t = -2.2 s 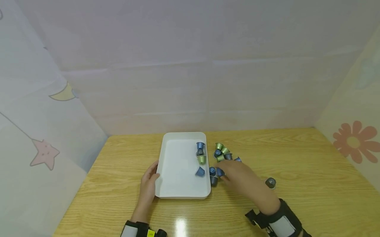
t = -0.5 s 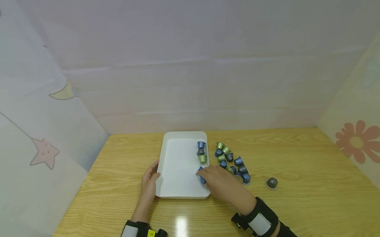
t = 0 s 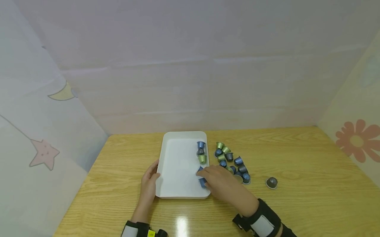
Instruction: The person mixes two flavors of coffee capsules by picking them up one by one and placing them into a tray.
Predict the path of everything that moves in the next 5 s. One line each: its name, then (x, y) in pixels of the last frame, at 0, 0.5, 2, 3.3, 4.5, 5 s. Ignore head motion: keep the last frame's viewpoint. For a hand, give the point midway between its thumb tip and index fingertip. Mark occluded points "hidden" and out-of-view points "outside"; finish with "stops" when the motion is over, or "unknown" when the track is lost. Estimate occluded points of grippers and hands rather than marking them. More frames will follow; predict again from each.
blue coffee capsule: (246, 177) (246, 177) (246, 177) (244, 178) (244, 175) (234, 175)
right hand: (206, 182) (211, 179) (245, 169) (249, 181) (249, 177) (239, 178)

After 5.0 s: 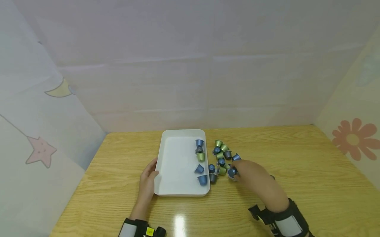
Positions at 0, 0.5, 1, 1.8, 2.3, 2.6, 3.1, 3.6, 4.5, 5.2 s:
blue coffee capsule: (232, 172) (217, 173) (207, 177) (204, 185) (196, 187) stops
right hand: (237, 176) (222, 175) (212, 179) (208, 187) (208, 186) (207, 188) (220, 182) (238, 180) (268, 182) (272, 184)

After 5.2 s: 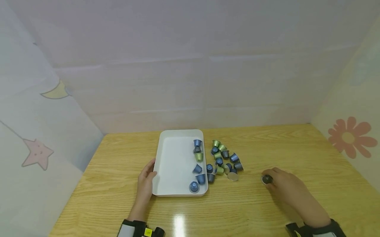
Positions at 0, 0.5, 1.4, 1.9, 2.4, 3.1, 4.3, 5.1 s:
dark gray coffee capsule: (267, 179) (266, 181) (258, 179) (246, 179) (233, 176) (211, 178) (200, 188) (201, 188)
right hand: (270, 182) (269, 184) (262, 181) (249, 181) (236, 178) (213, 180) (204, 187) (215, 175)

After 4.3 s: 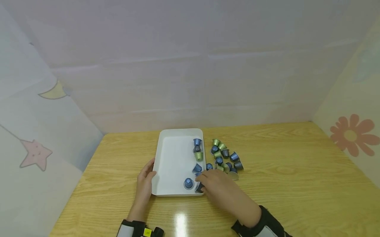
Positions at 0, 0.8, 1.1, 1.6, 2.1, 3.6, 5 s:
right hand: (203, 186) (214, 174) (220, 170) (229, 166) (236, 163) (242, 169) (239, 165)

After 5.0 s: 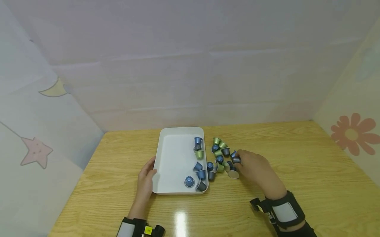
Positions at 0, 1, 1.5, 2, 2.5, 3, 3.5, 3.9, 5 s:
dark gray coffee capsule: (236, 160) (219, 166) (209, 169) (205, 173) (198, 180) (194, 186) (193, 186) (189, 185) (189, 185)
right hand: (240, 163) (223, 167) (213, 171) (208, 175) (201, 181) (198, 187) (198, 187) (201, 183) (228, 169)

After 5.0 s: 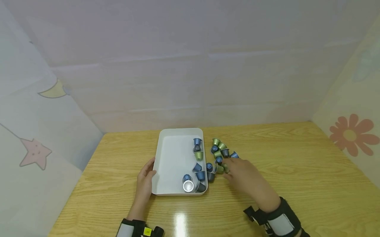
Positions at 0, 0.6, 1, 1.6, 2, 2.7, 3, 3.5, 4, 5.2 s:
dark blue coffee capsule: (233, 173) (233, 173) (231, 174) (232, 170) (232, 169) (222, 165) (213, 166) hidden hidden (192, 177)
right hand: (227, 170) (233, 169) (234, 170) (236, 175) (237, 175) (225, 168) (218, 170) (201, 175) (198, 180) (200, 175)

